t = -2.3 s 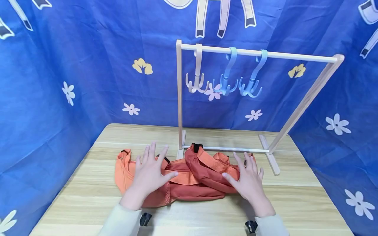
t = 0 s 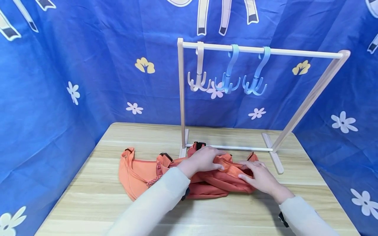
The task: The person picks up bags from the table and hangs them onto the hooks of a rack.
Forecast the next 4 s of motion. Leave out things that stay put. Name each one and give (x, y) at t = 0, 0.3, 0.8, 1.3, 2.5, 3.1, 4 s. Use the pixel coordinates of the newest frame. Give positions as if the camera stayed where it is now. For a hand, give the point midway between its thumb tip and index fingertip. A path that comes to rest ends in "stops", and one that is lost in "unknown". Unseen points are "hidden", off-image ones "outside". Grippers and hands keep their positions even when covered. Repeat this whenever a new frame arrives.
small dark red waist bag with orange strap: (223, 176) (224, 176) (225, 177) (226, 176) (231, 176) (238, 178) (256, 154)
left hand: (216, 161) (215, 165) (213, 169) (212, 165) (222, 134) (232, 114) (242, 92)
right hand: (229, 170) (228, 174) (228, 174) (231, 169) (245, 136) (257, 113) (268, 81)

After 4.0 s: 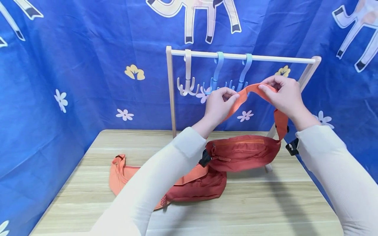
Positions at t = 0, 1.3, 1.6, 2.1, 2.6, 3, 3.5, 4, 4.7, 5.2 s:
small dark red waist bag with orange strap: (243, 153) (245, 152) (242, 153) (241, 153) (235, 150) (231, 153) stops
left hand: (229, 95) (233, 95) (233, 98) (228, 105) (218, 116) (204, 130) (185, 147) (172, 155) (162, 166) (160, 172)
right hand: (251, 84) (247, 85) (248, 88) (252, 93) (258, 101) (255, 115) (244, 132) (226, 147) (198, 163) (180, 168)

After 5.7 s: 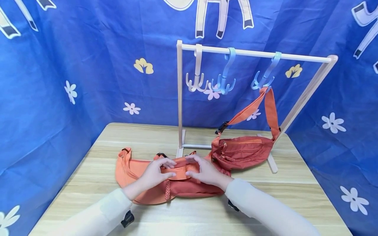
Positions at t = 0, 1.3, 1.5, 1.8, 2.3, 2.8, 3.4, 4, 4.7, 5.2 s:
dark red waist bag with braided zipper pulls: (190, 183) (188, 184) (187, 184) (187, 185) (186, 185) (176, 190) (164, 193) (162, 192) (170, 182) (184, 174)
left hand: (166, 170) (164, 177) (165, 175) (164, 167) (161, 152) (156, 141) (150, 132) (145, 120) (150, 108) (167, 98)
right hand: (175, 166) (176, 179) (176, 177) (176, 169) (174, 153) (169, 142) (166, 134) (162, 121) (168, 110) (184, 101)

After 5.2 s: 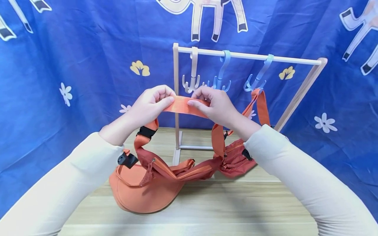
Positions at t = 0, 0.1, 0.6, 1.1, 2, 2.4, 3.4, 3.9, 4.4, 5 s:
dark red waist bag with braided zipper pulls: (183, 172) (185, 171) (205, 169) (212, 161) (222, 160) (222, 160) (224, 172) (223, 172) stops
left hand: (164, 100) (168, 99) (182, 92) (191, 85) (205, 76) (205, 80) (207, 92) (199, 102) (187, 112) (166, 126)
right hand: (181, 102) (183, 102) (196, 95) (209, 86) (221, 74) (221, 78) (220, 91) (220, 94) (220, 96) (195, 113)

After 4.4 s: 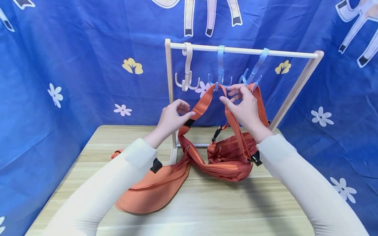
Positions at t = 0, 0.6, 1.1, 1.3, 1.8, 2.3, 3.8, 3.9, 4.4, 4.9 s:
orange crescent shoulder bag: (152, 189) (152, 189) (152, 189) (152, 189) (152, 189) (152, 189) (145, 191) (145, 191) (136, 200) (125, 209)
left hand: (181, 110) (160, 125) (145, 137) (140, 144) (135, 160) (134, 175) (129, 186) (128, 186) (118, 184) (117, 172)
right hand: (215, 93) (190, 112) (166, 135) (159, 144) (146, 165) (144, 177) (144, 183) (143, 183) (132, 187) (131, 177)

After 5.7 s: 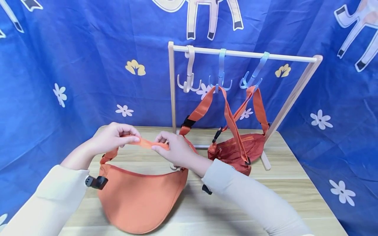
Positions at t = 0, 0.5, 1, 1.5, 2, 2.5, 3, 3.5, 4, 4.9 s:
orange crescent shoulder bag: (141, 199) (154, 186) (169, 164) (176, 155) (182, 155) (185, 156) (185, 161) (184, 163) stops
left hand: (129, 140) (137, 120) (151, 100) (162, 81) (169, 71) (171, 73) (171, 81) (171, 87) (166, 93) (136, 112)
right hand: (143, 147) (151, 126) (167, 103) (177, 83) (183, 76) (185, 78) (185, 85) (183, 90) (185, 92) (217, 111)

